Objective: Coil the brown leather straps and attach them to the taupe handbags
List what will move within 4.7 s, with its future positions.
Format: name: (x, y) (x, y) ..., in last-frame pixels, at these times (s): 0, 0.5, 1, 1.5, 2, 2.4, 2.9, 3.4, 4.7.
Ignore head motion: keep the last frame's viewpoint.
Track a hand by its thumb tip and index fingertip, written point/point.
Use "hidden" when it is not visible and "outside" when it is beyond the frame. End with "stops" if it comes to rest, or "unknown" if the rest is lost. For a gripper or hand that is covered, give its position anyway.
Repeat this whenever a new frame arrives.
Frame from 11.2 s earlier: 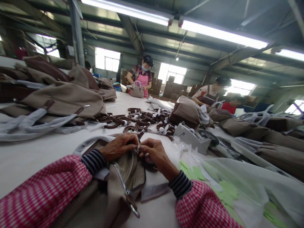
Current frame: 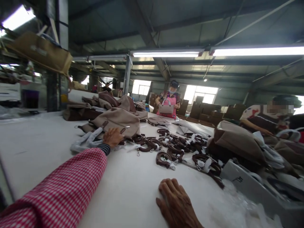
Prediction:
taupe handbag: (114, 123) (116, 124) (133, 145) (125, 147) stops
coiled brown leather strap with white wrap: (207, 165) (207, 165) (207, 165) (207, 165) (202, 163) (201, 160) (195, 162) (200, 164) hidden
left hand: (124, 136)/(122, 133) (125, 134)/(124, 133) (152, 169)/(156, 169) (139, 156)/(144, 152) (139, 158)/(145, 156) (137, 158)/(144, 155) (138, 156)/(144, 152) stops
right hand: (159, 199)/(159, 194) (159, 201)/(160, 196) (157, 200)/(163, 198) (158, 202)/(163, 198) (203, 164)/(198, 162) (203, 163)/(197, 157) (196, 162)/(190, 158) unknown

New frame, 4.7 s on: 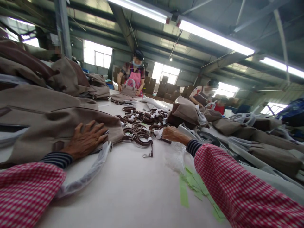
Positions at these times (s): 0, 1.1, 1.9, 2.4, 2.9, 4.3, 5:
coiled brown leather strap with white wrap: hidden (149, 153) (144, 178) (141, 179) (140, 185) (137, 196) (135, 207)
left hand: (100, 137)/(107, 132) (113, 140)/(116, 140) (142, 173)/(146, 162) (138, 179)/(136, 189) (140, 187)/(143, 193) (137, 196)/(128, 206) (142, 195)/(133, 208)

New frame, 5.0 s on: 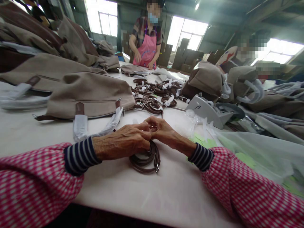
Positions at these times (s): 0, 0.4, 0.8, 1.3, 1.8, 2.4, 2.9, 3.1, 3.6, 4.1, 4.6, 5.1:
coiled brown leather strap with white wrap: (145, 156) (145, 156) (148, 147) (148, 143) (148, 143) (148, 142) (150, 141) (149, 144) (150, 145) (152, 144) (151, 144) (148, 143)
right hand: (146, 137)/(144, 127) (153, 136)/(150, 129) (160, 151)/(155, 153) (149, 154)/(151, 154) (149, 154)/(149, 152) (146, 152)/(150, 148) (154, 178)/(159, 174) (159, 175)/(160, 181) (176, 165)/(178, 170) (176, 152)/(175, 154) (165, 162)/(165, 160) (159, 153)/(156, 146)

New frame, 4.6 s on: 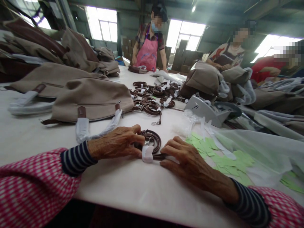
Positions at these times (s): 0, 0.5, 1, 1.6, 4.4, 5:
coiled brown leather strap with white wrap: (149, 143) (146, 142) (145, 139) (151, 132) (173, 116) (166, 113)
left hand: (144, 155)/(145, 150) (138, 155)/(143, 152) (144, 155)/(144, 147) (151, 143)/(150, 141) (180, 103)/(170, 109) (184, 98)/(174, 106)
right hand: (162, 160)/(163, 159) (156, 152)/(153, 145) (152, 149)/(149, 149) (155, 142)/(153, 136) (187, 88)/(189, 98) (187, 86)/(184, 95)

